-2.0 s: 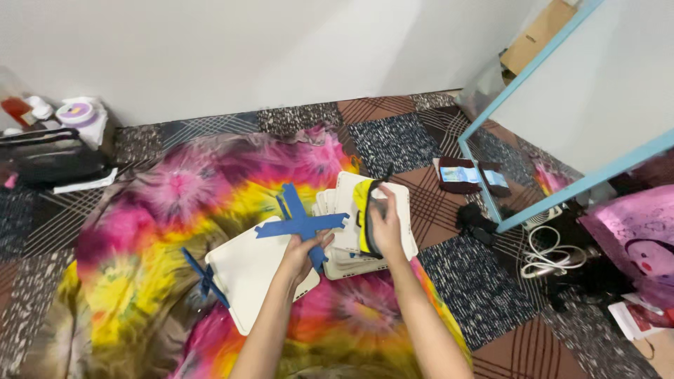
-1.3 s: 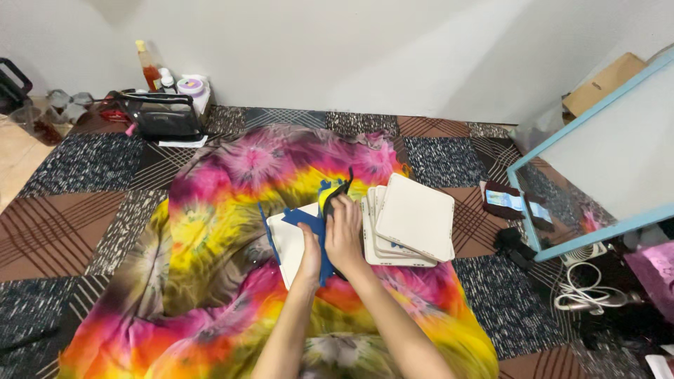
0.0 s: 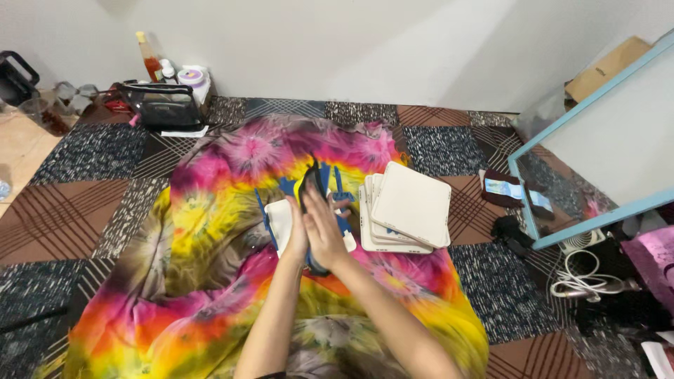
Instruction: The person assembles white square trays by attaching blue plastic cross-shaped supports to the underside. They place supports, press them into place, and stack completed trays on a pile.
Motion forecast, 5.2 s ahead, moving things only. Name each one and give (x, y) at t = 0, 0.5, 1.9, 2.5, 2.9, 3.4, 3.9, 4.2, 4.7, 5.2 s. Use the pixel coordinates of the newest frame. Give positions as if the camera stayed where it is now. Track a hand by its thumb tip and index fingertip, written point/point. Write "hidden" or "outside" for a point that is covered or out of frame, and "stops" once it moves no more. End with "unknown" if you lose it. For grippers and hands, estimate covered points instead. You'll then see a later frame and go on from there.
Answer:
blue cross-shaped support: (293, 192) hidden (328, 194) (307, 221) (307, 223) (307, 220) (301, 206) (302, 215) (281, 201) (281, 208)
yellow and gray cloth: (311, 195) (352, 242) (392, 213) (385, 217) (337, 212) (321, 208) (324, 205) (323, 244) (319, 273) (368, 205)
left hand: (297, 211)/(333, 200) (342, 214)/(348, 217) (311, 211)/(315, 207) (256, 210)/(310, 198) (256, 213)/(305, 192) (253, 208)/(303, 179) (245, 197)/(301, 164) (238, 206)/(292, 169) (236, 185)/(272, 154) (242, 194)/(261, 157)
right hand: (307, 219)/(308, 193) (361, 183)/(354, 190) (351, 208)/(343, 200) (384, 229)/(398, 221) (344, 213)/(356, 200) (327, 228)/(327, 210) (313, 228)/(310, 205) (328, 249)/(324, 235) (324, 272)/(316, 269) (357, 214)/(370, 186)

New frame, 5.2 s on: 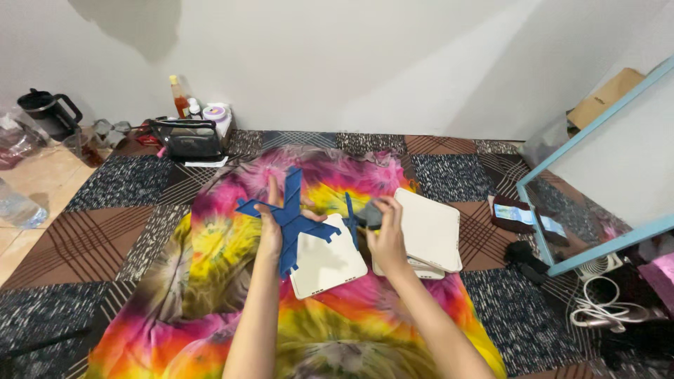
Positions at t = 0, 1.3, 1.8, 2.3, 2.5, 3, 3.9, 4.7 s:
blue cross-shaped support: (291, 221) (319, 220) (385, 233) (377, 207) (373, 205) (368, 203) (372, 215) (367, 204)
white square tray with blue side supports: (323, 256) (323, 256) (322, 254) (320, 252) (328, 262) (339, 271) (338, 268) (319, 264)
left hand: (255, 208)/(272, 175) (296, 215)/(310, 218) (275, 241)/(273, 240) (329, 277)/(329, 277) (367, 281)/(358, 281) (325, 225)/(327, 223) (306, 247)/(291, 227) (287, 251)/(271, 235)
right hand: (363, 226)/(374, 198) (339, 236)/(331, 220) (394, 230)/(391, 230) (388, 205)/(385, 206) (384, 200)/(381, 201) (382, 201)/(375, 201) (376, 213)/(376, 209) (376, 199)/(376, 198)

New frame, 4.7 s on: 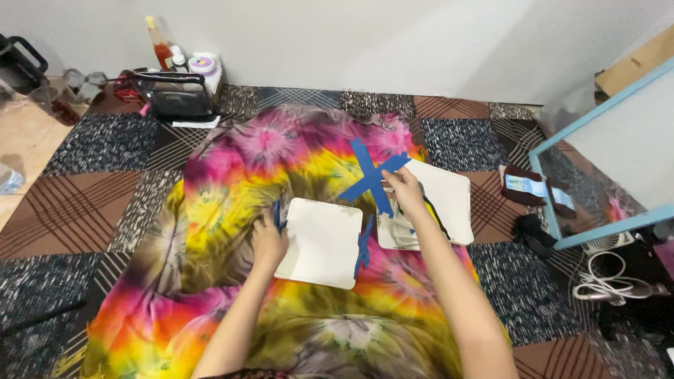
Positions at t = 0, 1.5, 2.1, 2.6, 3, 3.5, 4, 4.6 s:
blue cross-shaped support: (373, 179) (310, 228) (313, 211) (326, 219) (328, 227) (324, 237) (318, 228) (302, 204)
yellow and gray cloth: (430, 213) (344, 201) (332, 184) (340, 188) (352, 198) (338, 215) (330, 217) (336, 238)
white square tray with blue side supports: (320, 243) (315, 262) stops
left hand: (285, 228)/(266, 210) (293, 206)/(319, 200) (290, 197)/(318, 181) (303, 204)/(331, 187) (299, 206)/(338, 190) (286, 204)/(324, 179) (279, 202)/(326, 183) (253, 196)/(307, 164)
right hand: (383, 174)/(383, 172) (311, 218)/(315, 206) (338, 191)/(337, 171) (345, 190)/(339, 176) (356, 192)/(348, 183) (325, 223)/(312, 204) (336, 222)/(323, 214) (338, 227)/(325, 219)

